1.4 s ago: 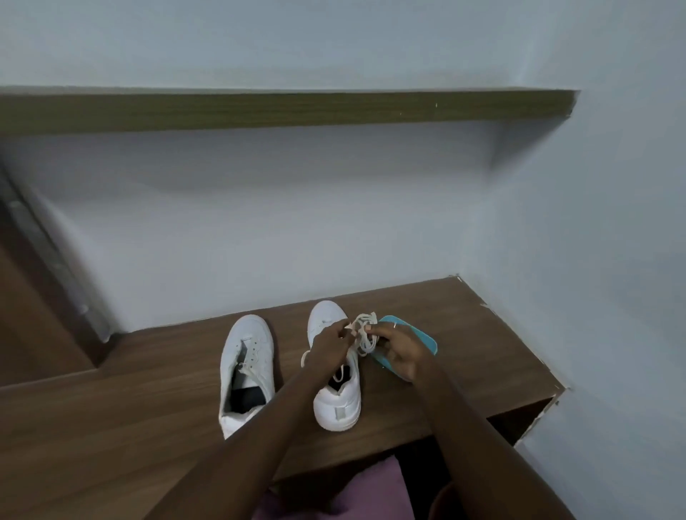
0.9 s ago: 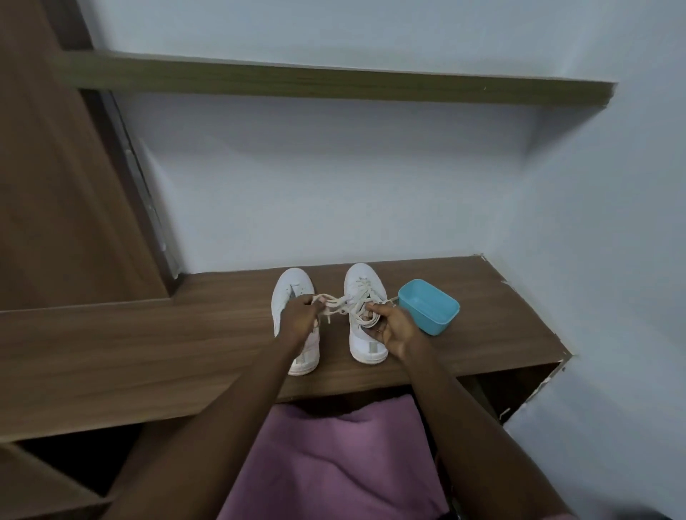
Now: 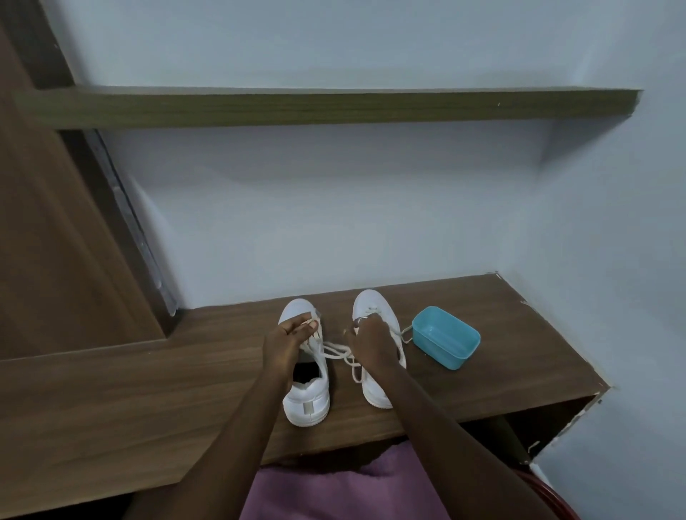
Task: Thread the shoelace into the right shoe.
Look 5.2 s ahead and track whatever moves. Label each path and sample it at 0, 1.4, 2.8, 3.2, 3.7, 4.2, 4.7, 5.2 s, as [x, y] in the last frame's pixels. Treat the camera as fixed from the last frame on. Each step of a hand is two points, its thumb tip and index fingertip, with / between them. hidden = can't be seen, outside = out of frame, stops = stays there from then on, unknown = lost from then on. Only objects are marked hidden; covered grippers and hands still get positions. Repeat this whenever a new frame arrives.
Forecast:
cream shoelace: [338, 352] [336, 337] [337, 339] [336, 345] [338, 353] [339, 352] [332, 360] [345, 342]
left hand: [314, 326]/[314, 318] [312, 305]/[321, 306] [296, 335]/[303, 331] [285, 329]/[286, 344] [303, 315]/[307, 326] [312, 316]/[319, 315] [290, 332]/[297, 336] [294, 333]/[300, 338]
right hand: [350, 322]/[357, 327] [358, 284]/[351, 284] [335, 277]/[329, 271] [315, 315]/[316, 317] [327, 326]/[311, 320] [327, 327]/[330, 329] [316, 326]/[313, 334] [317, 332]/[313, 334]

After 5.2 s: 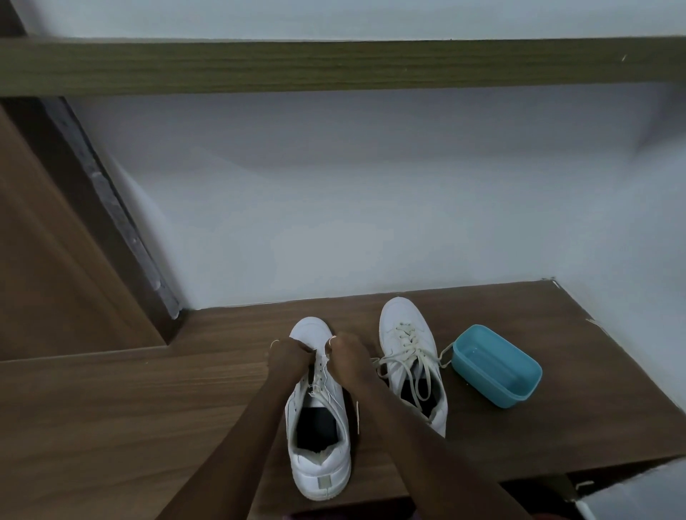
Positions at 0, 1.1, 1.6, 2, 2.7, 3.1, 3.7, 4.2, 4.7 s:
left hand: [309, 352]/[316, 359] [306, 355]/[300, 362] [298, 320]/[302, 326] [310, 353]/[292, 372] [290, 358]/[278, 378] [289, 358]/[285, 375] [286, 368]/[292, 355] [286, 364]/[291, 361] [245, 339]/[246, 334]
right hand: [337, 353]/[332, 354] [311, 358]/[313, 350] [308, 332]/[303, 342] [320, 343]/[310, 346] [310, 354]/[302, 355] [313, 352]/[304, 354] [313, 354]/[306, 348] [309, 357]/[299, 342] [289, 366]/[311, 375]

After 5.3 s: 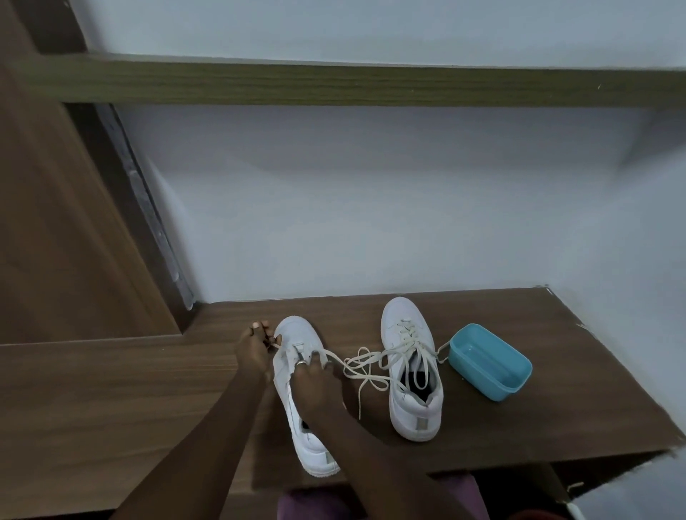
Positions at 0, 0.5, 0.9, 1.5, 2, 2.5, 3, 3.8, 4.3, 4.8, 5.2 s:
cream shoelace: [358, 366] [301, 334] [315, 341] [310, 335] [318, 337] [318, 338] [295, 332] [296, 339] [331, 332] stops
white sneaker with open eyelets: [305, 397] [332, 381] stops
left hand: [255, 323]/[270, 326] [141, 300]/[162, 296] [287, 340]/[293, 350] [316, 327]/[319, 340] [319, 338]/[323, 327] [310, 336]/[313, 336] [219, 328]/[220, 330] [251, 344]/[248, 348] [321, 330]/[322, 345] [320, 336]/[317, 342] [320, 333]/[324, 341]
right hand: [304, 378]/[303, 368] [333, 359]/[331, 356] [332, 358]/[333, 357] [331, 358]/[328, 362] [327, 353]/[331, 359] [324, 356]/[330, 360] [332, 361]/[333, 356] [330, 335]/[337, 346] [386, 295]/[380, 296] [424, 299]/[422, 299] [333, 331]/[356, 347]

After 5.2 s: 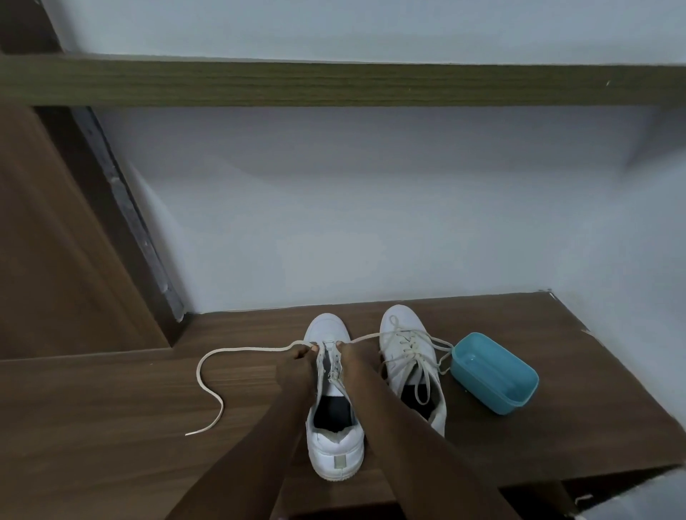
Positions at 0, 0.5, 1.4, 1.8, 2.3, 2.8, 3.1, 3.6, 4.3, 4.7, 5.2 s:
cream shoelace: [327, 343] [326, 346] [345, 314] [344, 268] [355, 186] [359, 206] [350, 203] [338, 172] [352, 155] [344, 157] [337, 166]
left hand: [316, 345]/[320, 354] [299, 352]/[307, 353] [281, 237]/[292, 236] [298, 142]/[320, 144] outside outside outside outside outside outside outside
right hand: [329, 342]/[354, 358] [345, 342]/[344, 346] [353, 235]/[352, 236] [348, 123]/[345, 114] outside outside outside outside outside outside outside

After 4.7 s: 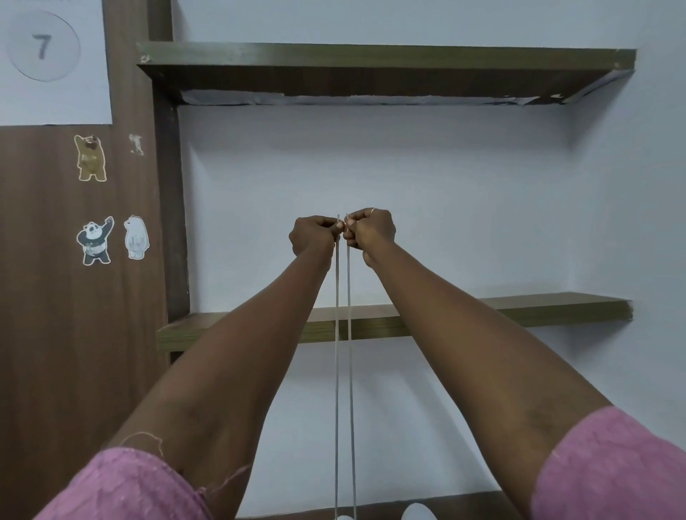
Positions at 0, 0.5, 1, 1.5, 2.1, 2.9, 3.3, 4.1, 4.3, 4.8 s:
cream shoelace: [349, 375] [346, 380] [343, 380] [336, 386] [340, 489] outside outside outside outside outside
left hand: [340, 228]/[340, 226] [344, 231]/[340, 229] [334, 230]/[339, 236] [327, 228]/[334, 234] [365, 338]/[369, 343] [301, 484]/[296, 469] outside outside [345, 515]/outside [346, 508]/[350, 515]
right hand: [354, 226]/[349, 224] [344, 228]/[341, 220] [339, 236]/[339, 227] [331, 254]/[331, 252] [322, 447]/[326, 436] [354, 501]/[361, 502] [349, 493]/[348, 481] [359, 513]/[358, 514] [374, 463]/[372, 459] [474, 411]/[468, 411]

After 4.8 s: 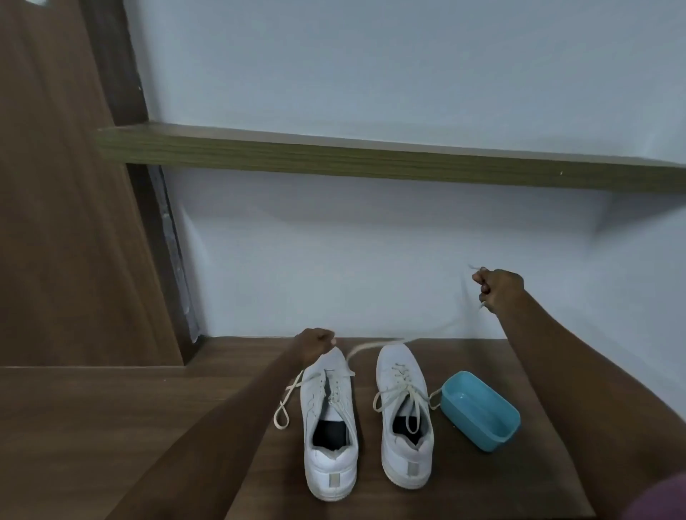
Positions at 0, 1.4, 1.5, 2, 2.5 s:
cream shoelace: [346, 362] [330, 377] [328, 379] [321, 379] [318, 377]
left hand: [334, 342]/[337, 347] [326, 381]/[322, 391] [319, 383]/[323, 393] [316, 382]/[318, 385] [303, 377]/[308, 383]
right hand: [480, 274]/[474, 273] [337, 377]/[333, 381] [339, 380]/[332, 384] [332, 376]/[330, 380] [336, 380]/[335, 368]

